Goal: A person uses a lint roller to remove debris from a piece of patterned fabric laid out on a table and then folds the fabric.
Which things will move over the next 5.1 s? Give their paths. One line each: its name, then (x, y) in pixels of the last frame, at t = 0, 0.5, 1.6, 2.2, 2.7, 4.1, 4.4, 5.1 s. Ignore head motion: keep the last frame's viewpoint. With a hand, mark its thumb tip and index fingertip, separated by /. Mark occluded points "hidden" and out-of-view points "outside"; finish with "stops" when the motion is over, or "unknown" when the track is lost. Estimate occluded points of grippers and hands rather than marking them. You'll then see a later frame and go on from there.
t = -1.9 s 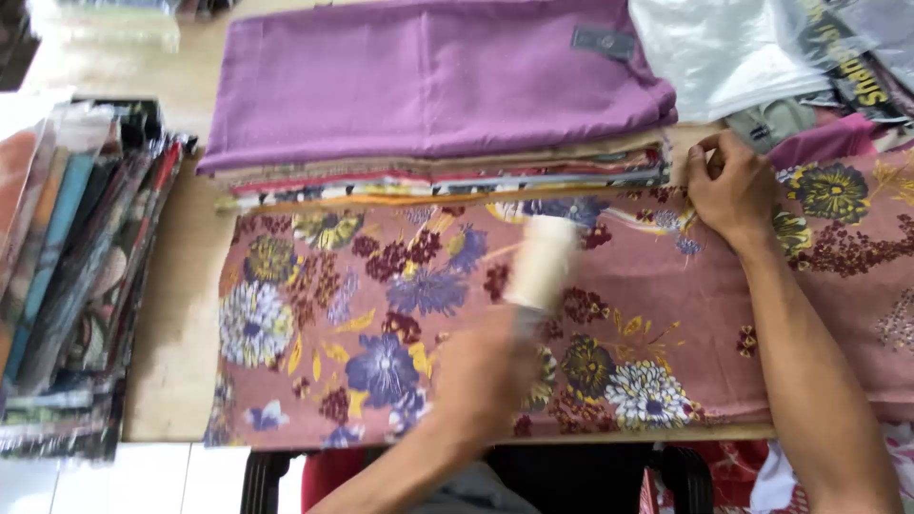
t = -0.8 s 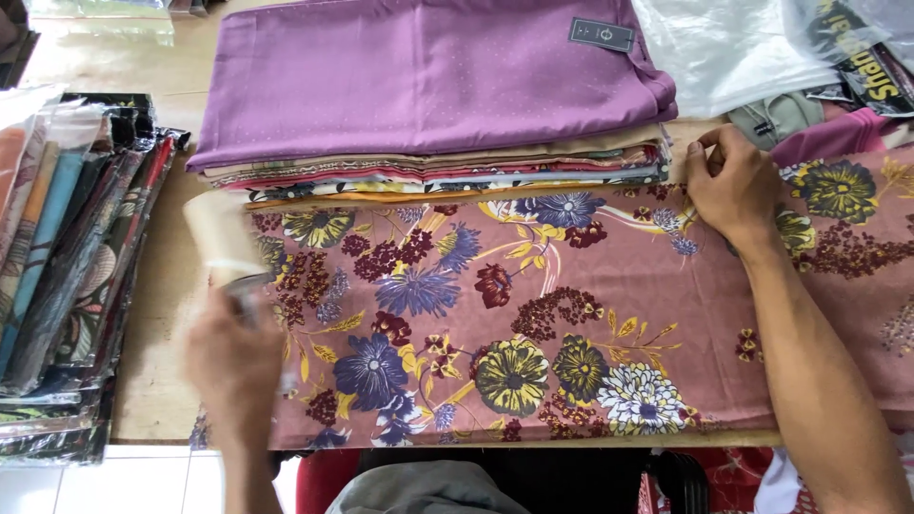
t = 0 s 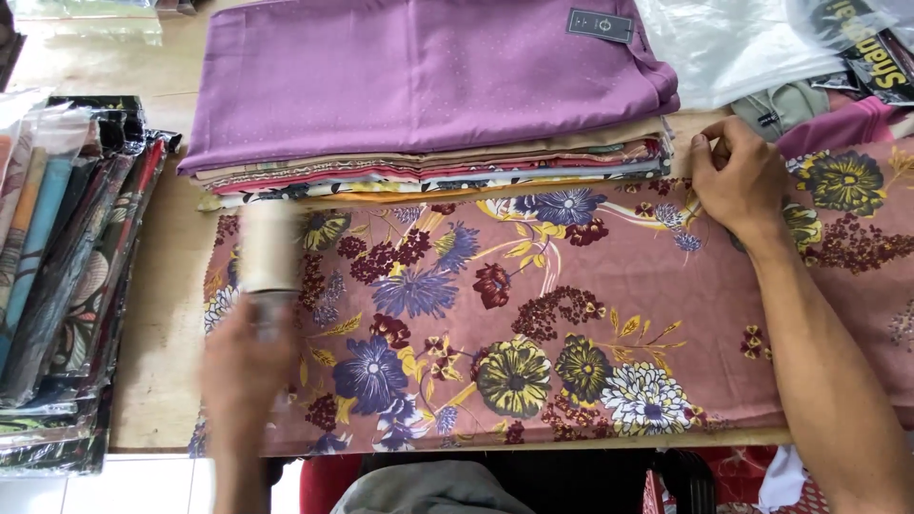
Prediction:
lint roller with white handle: (269, 271) (474, 366) (366, 401) (465, 450) hidden (512, 282) (318, 254) (413, 308)
left hand: (281, 308)/(270, 325) (467, 419)/(441, 413) (372, 461)/(345, 447) (446, 498)/(421, 492) unknown

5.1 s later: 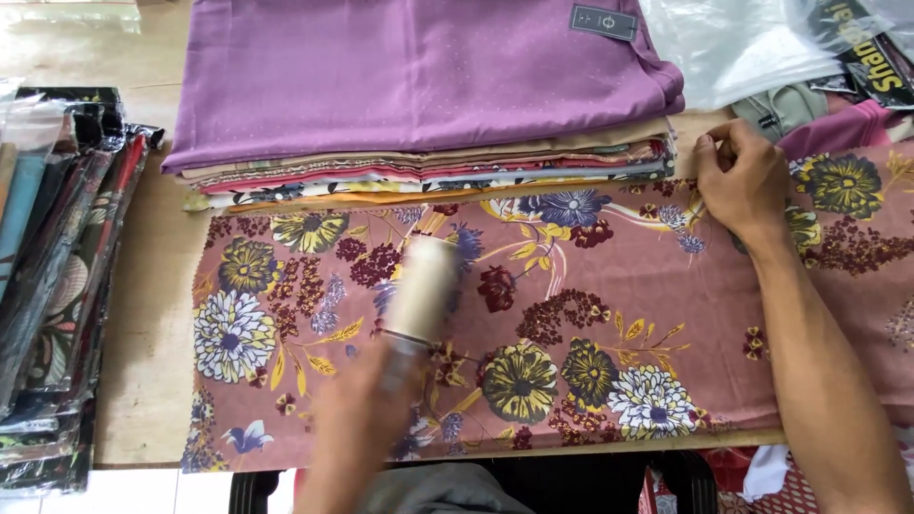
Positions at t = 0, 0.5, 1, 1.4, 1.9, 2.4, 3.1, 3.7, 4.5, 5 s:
lint roller with white handle: (416, 311) (339, 264) (657, 271) (391, 240) (426, 278) (285, 272) (381, 388) (452, 439) (358, 436) (309, 357)
left hand: (410, 365)/(389, 369) (342, 339)/(347, 316) (645, 315)/(627, 307) (398, 282)/(389, 296) (413, 344)/(403, 332) (297, 319)/(287, 331) (380, 447)/(359, 437) (437, 495)/(409, 494) (359, 496)/(334, 502) (326, 451)/(329, 407)
right hand: (704, 136)/(709, 147) (702, 135)/(710, 144) (727, 128)/(719, 139) (725, 129)/(718, 139) (719, 131)/(716, 143) (722, 133)/(717, 144) (718, 131)/(715, 141) stops

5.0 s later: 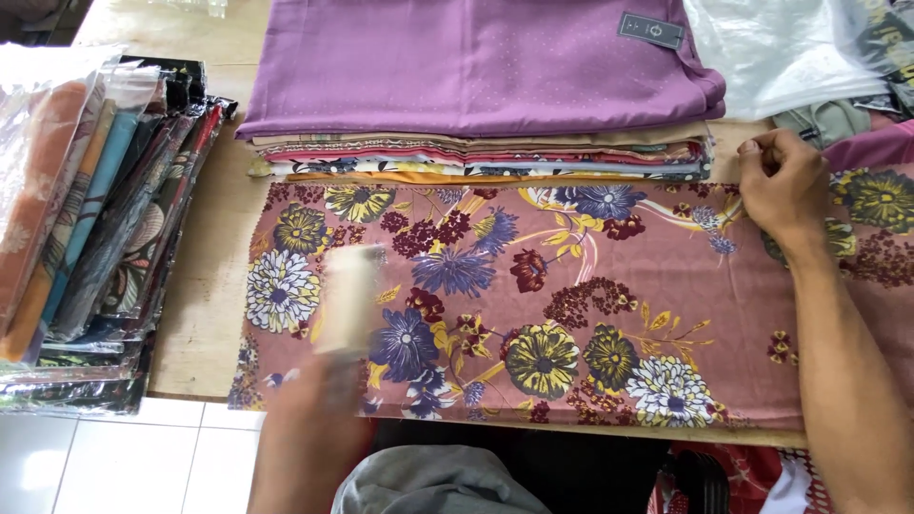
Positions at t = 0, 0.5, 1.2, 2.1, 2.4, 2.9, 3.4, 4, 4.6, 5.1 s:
lint roller with white handle: (344, 321) (700, 304) (258, 226) (262, 254) (374, 321) (234, 350) (477, 415) (335, 381) (190, 380) (667, 434)
left hand: (351, 410)/(358, 369) (688, 349)/(666, 343) (274, 258)/(259, 280) (277, 290)/(261, 312) (368, 389)/(356, 374) (262, 390)/(235, 413) (461, 472)/(437, 465) (342, 438)/(319, 423) (216, 419)/(196, 449) (638, 478)/(610, 470)

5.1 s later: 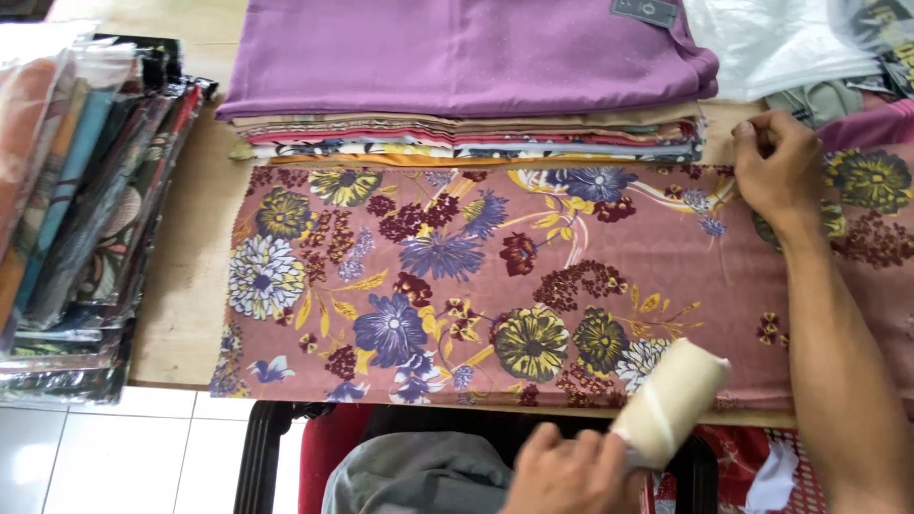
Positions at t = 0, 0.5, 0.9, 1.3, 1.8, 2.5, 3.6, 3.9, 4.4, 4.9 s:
lint roller with white handle: (658, 417) (580, 371) (450, 355) (243, 350) (587, 311) (329, 225) (264, 199) (474, 191) (589, 208) (557, 248)
left hand: (630, 460)/(602, 453) (576, 426)/(545, 422) (455, 407)/(430, 410) (272, 383)/(241, 417) (569, 359)/(549, 352) (349, 277)/(334, 288) (283, 232)/(276, 246) (463, 226)/(474, 231) (553, 257)/(558, 234) (527, 268)/(520, 181)
right hand: (747, 125)/(743, 133) (747, 124)/(743, 134) (747, 123)/(742, 133) (742, 125)/(740, 134) (748, 126)/(744, 137) (746, 128)/(745, 139) (752, 123)/(752, 137) (689, 160)/(682, 169) (574, 264)/(578, 266) (557, 297)/(577, 299)

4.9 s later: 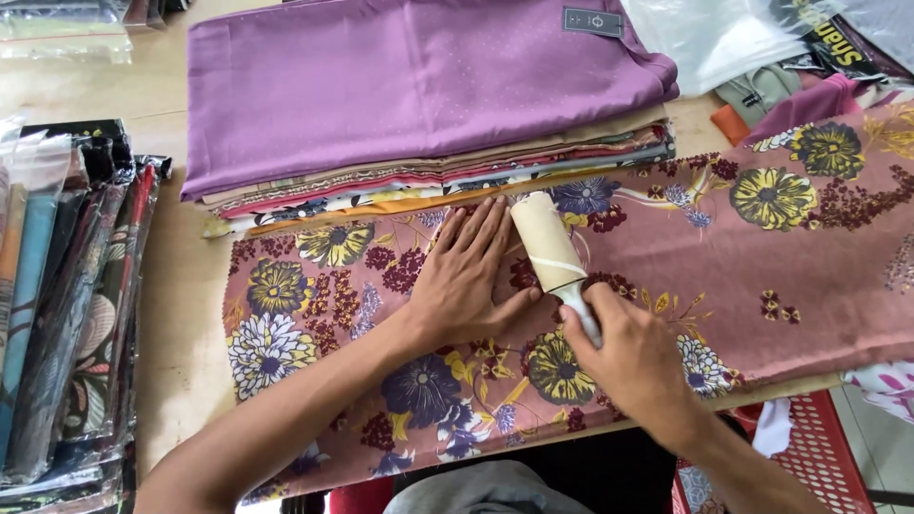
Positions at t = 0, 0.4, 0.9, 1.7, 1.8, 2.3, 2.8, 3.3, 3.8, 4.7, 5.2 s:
lint roller with white handle: (557, 264) (758, 208) (603, 292) (609, 314) (655, 294) (648, 342) (839, 302) (711, 379) (834, 316) (715, 59) (711, 60)
left hand: (537, 292)/(510, 207) (540, 296)/(511, 208) (537, 296)/(512, 209) (559, 361)/(547, 251) (559, 361)/(546, 252) (565, 417)/(567, 289) (562, 430)/(572, 292) (564, 431)/(573, 292) (576, 463)/(608, 359) (571, 228)/(543, 189) (534, 229)/(528, 220)
right hand: (569, 313)/(586, 310) (749, 248)/(776, 252) (630, 342)/(642, 329) (637, 370)/(650, 352) (675, 344)/(691, 337) (676, 407)/(695, 394) (823, 358)/(854, 365) (722, 449)/(741, 442) (822, 374)/(841, 373) (729, 106)/(729, 104) (630, 212)/(655, 188)

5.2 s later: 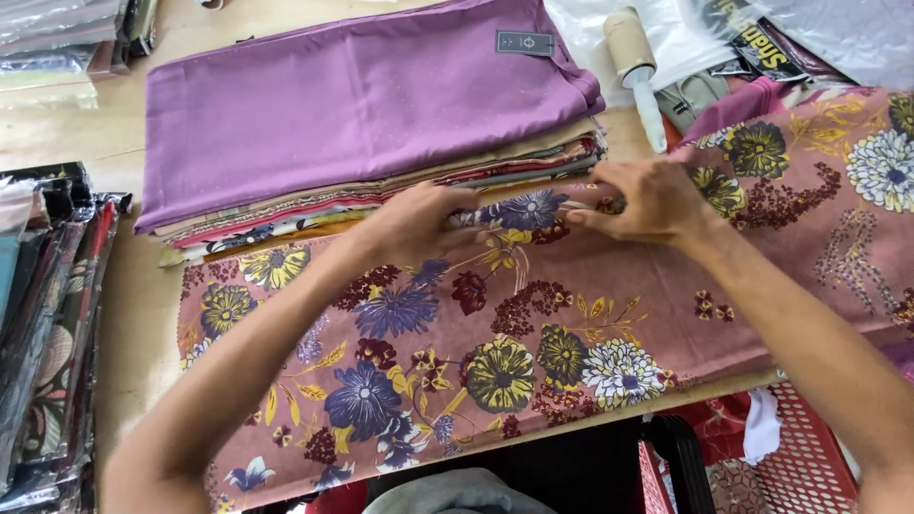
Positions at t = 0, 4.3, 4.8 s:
dusty pink floral fabric: (594, 290) (381, 319) (378, 325)
right hand: (576, 220)/(600, 196) (777, 354)/(742, 318) (782, 370)/(752, 332)

